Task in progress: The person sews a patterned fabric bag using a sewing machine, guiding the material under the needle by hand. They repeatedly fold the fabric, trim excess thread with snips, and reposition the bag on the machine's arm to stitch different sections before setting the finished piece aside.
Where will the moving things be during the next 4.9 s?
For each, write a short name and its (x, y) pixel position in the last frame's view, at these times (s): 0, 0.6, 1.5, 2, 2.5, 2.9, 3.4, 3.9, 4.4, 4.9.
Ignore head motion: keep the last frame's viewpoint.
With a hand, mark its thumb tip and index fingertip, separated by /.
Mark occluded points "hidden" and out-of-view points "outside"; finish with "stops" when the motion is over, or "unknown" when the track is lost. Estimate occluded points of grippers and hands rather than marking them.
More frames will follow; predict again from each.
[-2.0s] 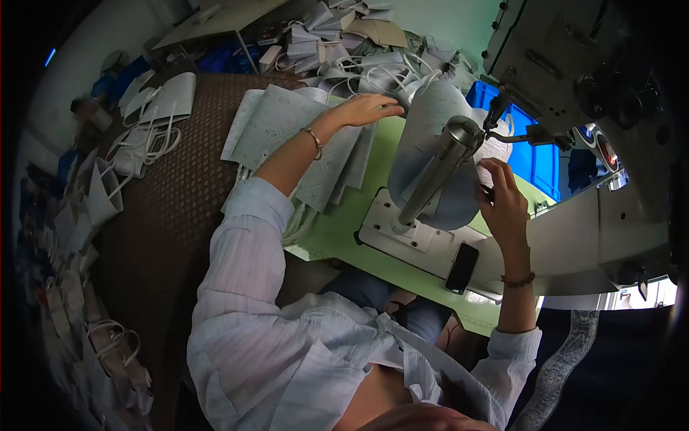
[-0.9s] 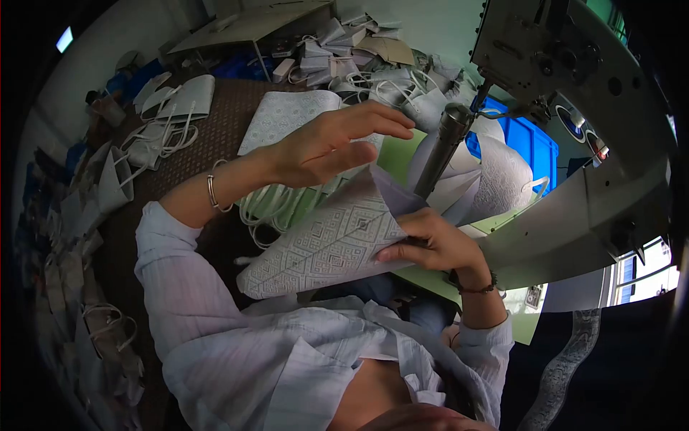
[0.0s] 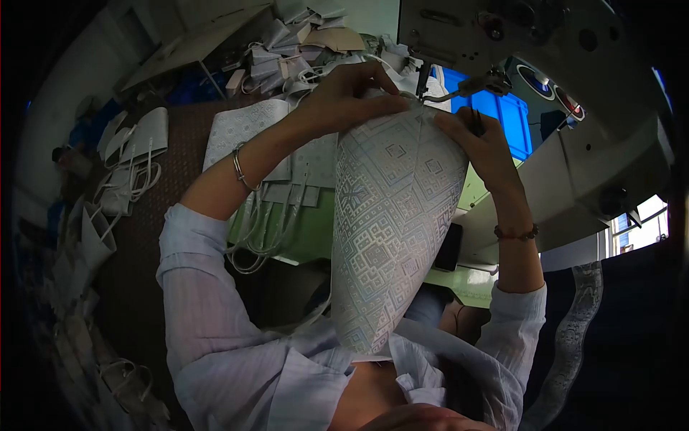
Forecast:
white patterned bag with handles: (428, 86) (428, 86) (429, 94) (429, 97) (375, 58) (334, 35) hidden hidden hidden hidden
white patterned bag with handles: (393, 210) (398, 208) (397, 206) (393, 198) (393, 198) (393, 198) (393, 198) (417, 271) (411, 201) (392, 187)
black thread snips: (475, 121) (475, 119) (474, 113) (488, 137) (504, 167) (516, 195) (486, 375) (433, 341) (402, 318) (381, 303)
left hand: (401, 111)/(391, 99) (399, 109)/(391, 101) (397, 93)/(394, 91) (401, 113)/(414, 103) (429, 115)/(436, 104) outside (347, 331)/(388, 274) (410, 339)/(469, 248) (353, 313)/(372, 300) (333, 276)/(348, 261)
right hand: (436, 119)/(450, 136) (436, 117)/(450, 134) (437, 110)/(441, 117) (469, 117)/(474, 108) (434, 108)/(430, 92) (504, 189)/(478, 187) outside (461, 248)/(460, 243) (439, 163)/(432, 159) (362, 298)/(386, 284)

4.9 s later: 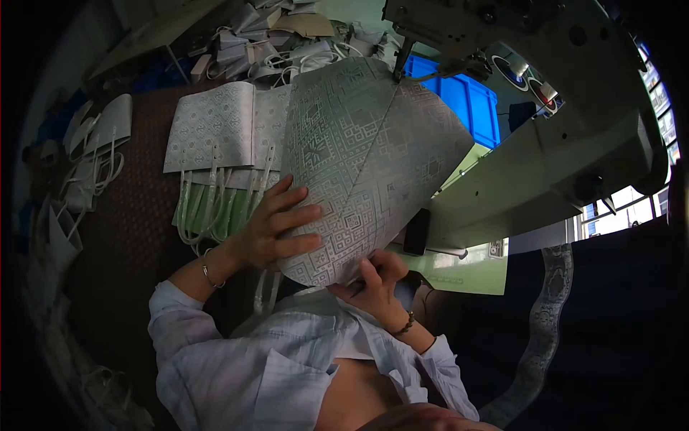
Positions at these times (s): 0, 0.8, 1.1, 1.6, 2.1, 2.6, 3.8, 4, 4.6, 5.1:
white patterned bag with handles: (361, 167) (360, 168) (351, 179) (353, 180) (352, 185) (365, 170) (363, 173) (365, 173) (373, 167) (363, 173)
black thread snips: (355, 287) (409, 262) (456, 107) (464, 93) hidden hidden (400, 299) (401, 297) (404, 291) (406, 285)
left hand: (304, 260)/(319, 243) (379, 66)/(371, 67) (379, 71)/(368, 68) (374, 67)/(366, 71) (377, 63)/(369, 71) (307, 276)/(330, 251) (304, 267)/(316, 277) (302, 266)/(316, 276) (304, 258)/(319, 273) (306, 245)/(322, 265)
right hand: (334, 282)/(360, 267) (381, 245)/(386, 217) (424, 92)/(423, 73) (423, 67)/(423, 70) (411, 86)/(424, 80) (358, 268)/(376, 254) (381, 280)/(376, 269) (380, 283)/(373, 272) (384, 273)/(381, 266) (388, 267)/(382, 255)

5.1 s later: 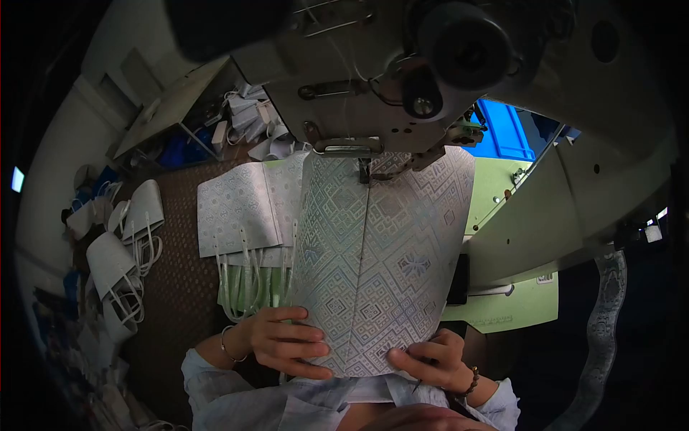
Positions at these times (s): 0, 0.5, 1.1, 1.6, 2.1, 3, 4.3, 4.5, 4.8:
white patterned bag with handles: (375, 259) (372, 269) (363, 272) (361, 259) (358, 251) (363, 227) (362, 233) (368, 255) (385, 281)
black thread snips: (420, 379) (415, 388) (421, 395) (434, 381) (437, 364) (445, 313) (466, 222) (465, 233) (461, 243)
left hand: (316, 356)/(329, 377) (315, 361)/(327, 379) (309, 369)/(320, 386) (311, 362)/(319, 374) (310, 338)/(321, 347) (313, 278)/(325, 286) (314, 190)/(339, 186) (320, 211)/(339, 199) (341, 353)/(340, 344)
right hand: (405, 358)/(390, 358) (399, 364)/(383, 367) (407, 364)/(391, 370) (419, 351)/(400, 351) (424, 333)/(404, 324) (441, 286)/(413, 264) (458, 205)/(422, 177) (453, 214)/(419, 183) (452, 241)/(421, 201)

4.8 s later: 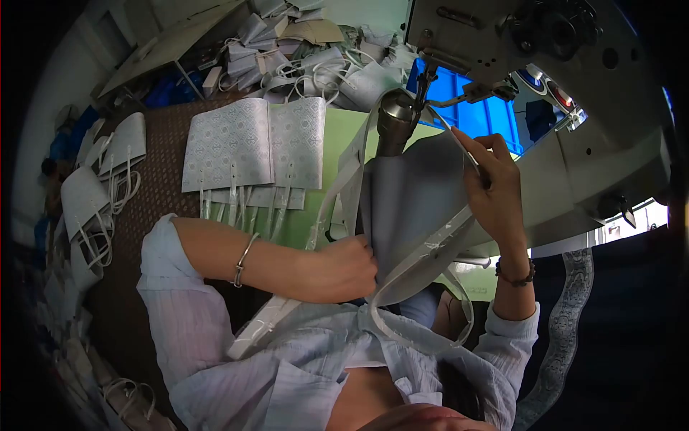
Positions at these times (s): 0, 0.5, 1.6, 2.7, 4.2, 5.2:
white patterned bag with handles: (409, 205) (409, 216) (385, 189) (403, 181) (413, 149) (414, 117)
black thread snips: (483, 177) (434, 304) (502, 145) (417, 322) (454, 279) (474, 226)
left hand: (346, 285)/(346, 275) (360, 318)/(357, 312) (398, 104)/(386, 95) (405, 85)/(388, 81) (354, 241)/(367, 243) (368, 174)/(386, 173)
right hand: (473, 177)/(456, 134) (436, 319)/(424, 293) (472, 130)/(482, 141) (402, 299)/(406, 298) (436, 256)/(443, 245) (456, 206)/(461, 188)

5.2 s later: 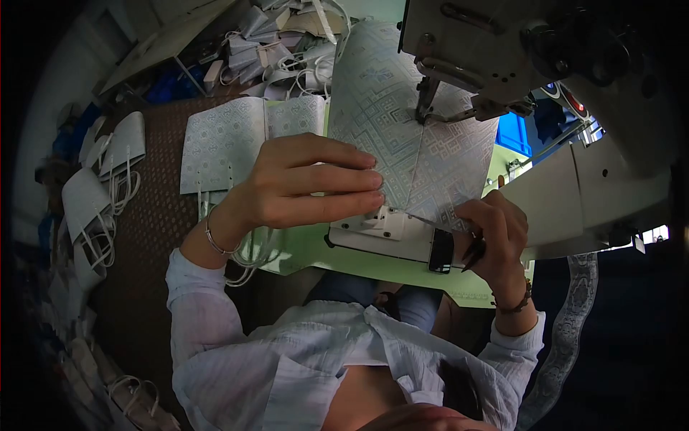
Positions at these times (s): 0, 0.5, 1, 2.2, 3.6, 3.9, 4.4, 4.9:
white patterned bag with handles: (409, 135) (403, 113) (396, 107) (361, 151) (424, 191) stops
white patterned bag with handles: (223, 144) (223, 144) (223, 144) (223, 144) (284, 232) (293, 298) (389, 245) (380, 234)
black thread snips: (474, 252) (483, 214) (488, 180) (448, 168) hidden (365, 275) (509, 171) (492, 149)
left hand: (358, 196)/(376, 197) (368, 167)/(386, 163) (372, 132)/(388, 126) (345, 122)/(354, 102) (283, 355)/(298, 343) (241, 317)/(260, 258) (400, 162)/(395, 135) (395, 119)/(390, 109)
right hand: (457, 227)/(462, 211) (466, 194)/(470, 175) (473, 161)/(473, 144) (447, 164)/(436, 137) (306, 194)/(322, 166) (324, 294)/(323, 283) (456, 165)/(454, 166) (445, 136)/(450, 147)

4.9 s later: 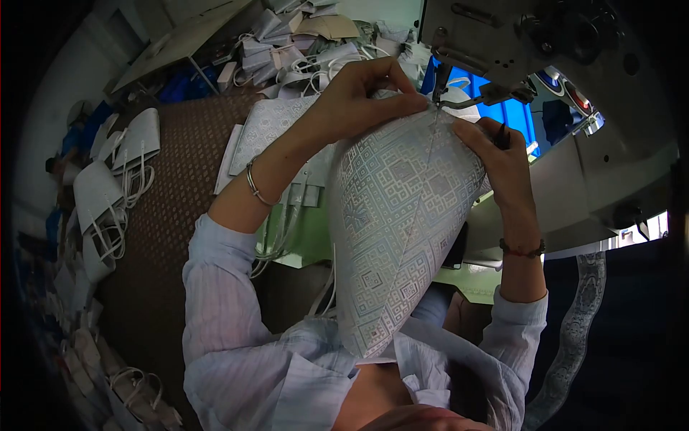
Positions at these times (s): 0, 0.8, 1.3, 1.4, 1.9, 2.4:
white patterned bag with handles: (459, 99) hidden hidden hidden (490, 172) (479, 178)
black thread snips: (502, 136) (505, 136) (504, 128) (504, 126) (518, 148) hidden
left hand: (417, 107)/(411, 99) (420, 102)/(407, 100) (422, 100)/(406, 101) (423, 102)/(405, 102) (433, 131)/(455, 118) (430, 105)/(438, 101)
right hand: (460, 124)/(464, 135) (456, 128)/(466, 128) (464, 122)/(460, 118) (464, 120)/(459, 117) (491, 141)/(502, 124) (454, 127)/(449, 113)

